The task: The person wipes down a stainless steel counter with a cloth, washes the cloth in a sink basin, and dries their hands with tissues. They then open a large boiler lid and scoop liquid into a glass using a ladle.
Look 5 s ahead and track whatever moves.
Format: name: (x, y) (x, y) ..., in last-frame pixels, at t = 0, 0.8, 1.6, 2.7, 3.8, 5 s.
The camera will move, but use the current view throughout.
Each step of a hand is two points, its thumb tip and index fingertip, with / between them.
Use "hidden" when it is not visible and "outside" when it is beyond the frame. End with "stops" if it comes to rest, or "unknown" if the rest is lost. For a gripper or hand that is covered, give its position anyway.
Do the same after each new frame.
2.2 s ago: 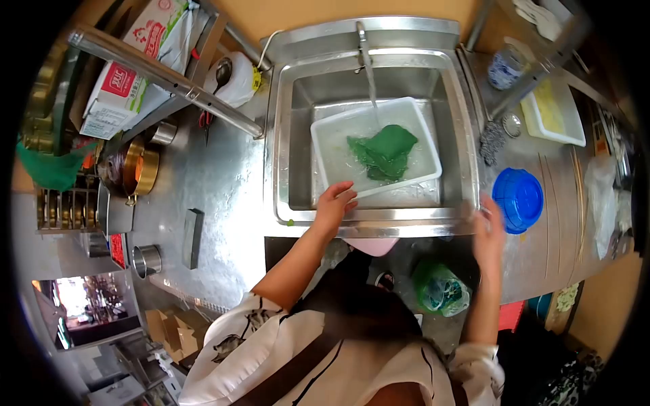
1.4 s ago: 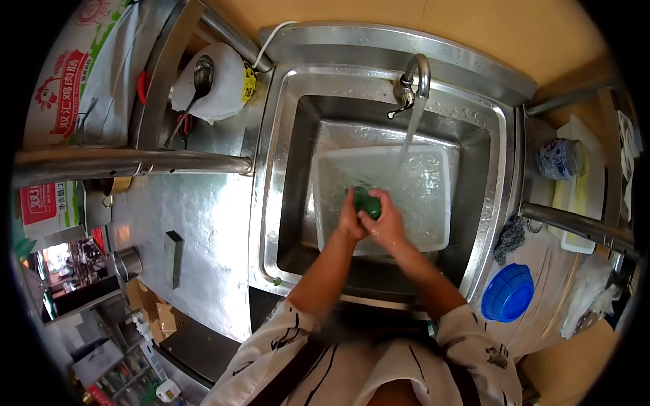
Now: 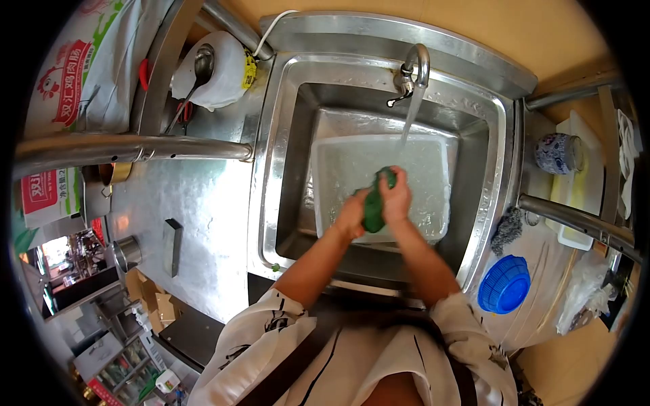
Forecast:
green cloth: (375, 204) (372, 225) (400, 241) (430, 275) (320, 230) (191, 272)
metal faucet handle: (397, 98) (397, 98) (397, 98) (397, 98) (399, 93) (381, 99)
left hand: (370, 190)/(379, 191) (368, 191)/(383, 199) (394, 234)/(418, 238) (423, 277)/(446, 278) (337, 258)/(329, 243) (193, 277)/(187, 268)
right hand: (375, 185)/(386, 176) (370, 218)/(373, 190) (421, 211)/(393, 187) (449, 250)/(425, 217) (419, 115)/(422, 88) (195, 266)/(192, 246)

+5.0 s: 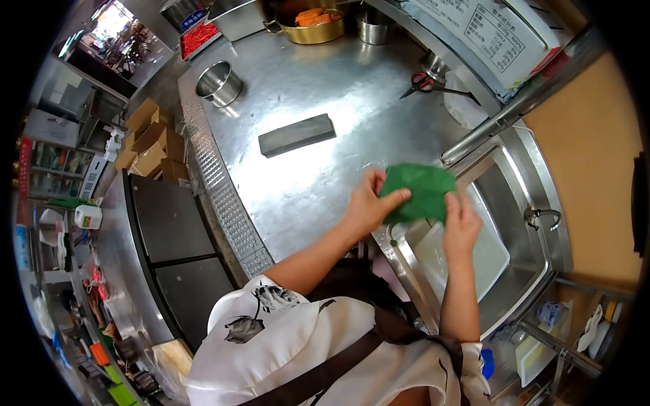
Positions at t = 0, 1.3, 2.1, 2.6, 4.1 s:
green cloth: (417, 193) (334, 107) (269, 125) (303, 227) (222, 101)
gray sharpening stone: (297, 135) (270, 147) (208, 126) (312, 101) (323, 118)
small stainless steel pot: (218, 83) (218, 83) (218, 83) (218, 83) (176, 84)
left hand: (404, 196)/(387, 181) (245, 161)/(252, 151) (200, 142)/(201, 137) (301, 121)/(290, 110) (166, 101)/(169, 105)
right hand: (448, 199)/(453, 185) (332, 101)/(343, 81) (256, 137)/(267, 110) (295, 232)/(316, 212) (205, 122)/(210, 99)

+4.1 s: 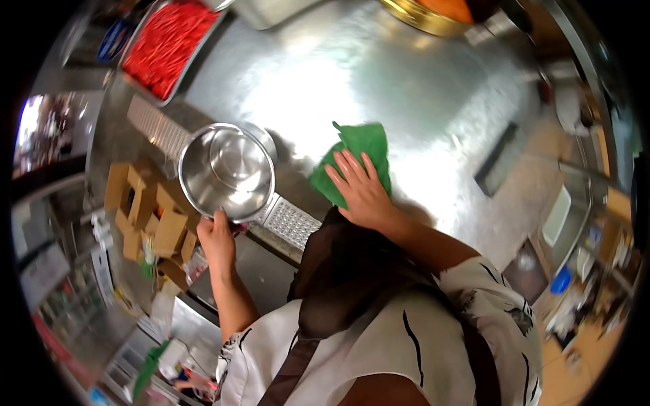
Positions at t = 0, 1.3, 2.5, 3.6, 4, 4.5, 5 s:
green cloth: (354, 162) (558, 277) (543, 217) (552, 218) (546, 212) (556, 219) (543, 214)
small stainless steel pot: (227, 172) (401, 84) stops
left hand: (219, 208)/(231, 212) (517, 254)/(509, 239) (551, 214)/(542, 212) (558, 213)/(551, 210) (555, 210)/(543, 209) (560, 215)/(556, 216) (550, 214)/(536, 218)
right hand: (338, 207)/(329, 168) (560, 284)/(563, 276) (546, 208)/(545, 205) (558, 209)/(559, 208) (545, 213)/(549, 206) (561, 212)/(562, 209) (543, 216)/(547, 208)

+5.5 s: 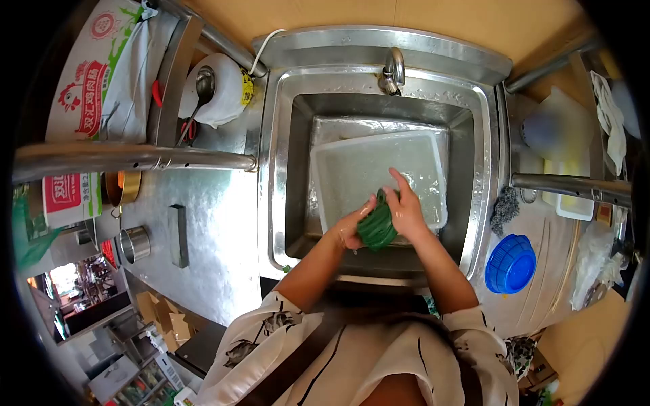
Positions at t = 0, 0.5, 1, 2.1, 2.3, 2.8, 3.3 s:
green cloth: (377, 225) (404, 229) (405, 222) (387, 309) (365, 247) (359, 233) (332, 362)
left hand: (379, 201)/(393, 207) (392, 212)/(418, 212) (400, 232)/(396, 223) (414, 278)/(412, 273) (398, 253)/(392, 251) (392, 230)/(385, 227) (369, 352)/(379, 352)
right hand: (383, 193)/(388, 173) (432, 194)/(391, 186) (379, 202)/(381, 187) (379, 233)/(373, 218) (366, 208)/(364, 200) (375, 197)/(368, 180) (341, 339)/(318, 294)

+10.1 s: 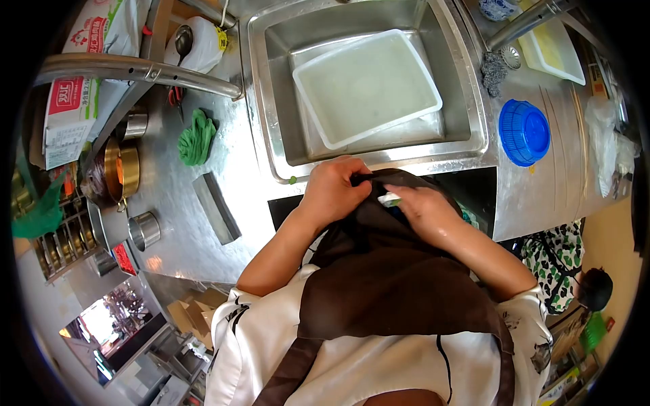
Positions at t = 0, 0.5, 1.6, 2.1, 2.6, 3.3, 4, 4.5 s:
crumpled white tissue: (389, 199) (425, 190) (414, 184) (414, 182) (433, 178) hidden hidden hidden
red tissue pack: hidden (434, 223) (434, 223) (431, 224) (458, 218) (474, 180) (486, 167) (490, 163)
fresh white tissue: hidden hidden hidden hidden hidden (484, 188) (509, 178) (527, 171)
left hand: (366, 185)/(364, 174) (376, 192)/(386, 177) (416, 195)/(421, 191) (411, 205)/(410, 197) (435, 208)/(441, 180) (477, 171)/(482, 160) (487, 157)/(493, 130) (500, 167)/(500, 129)
right hand: (403, 208)/(393, 195) (439, 197)/(430, 201) (467, 260)/(485, 255) (435, 239)/(433, 229) (472, 226)/(476, 225) (486, 203)/(501, 188) (498, 192)/(507, 188) (538, 182)/(541, 177)

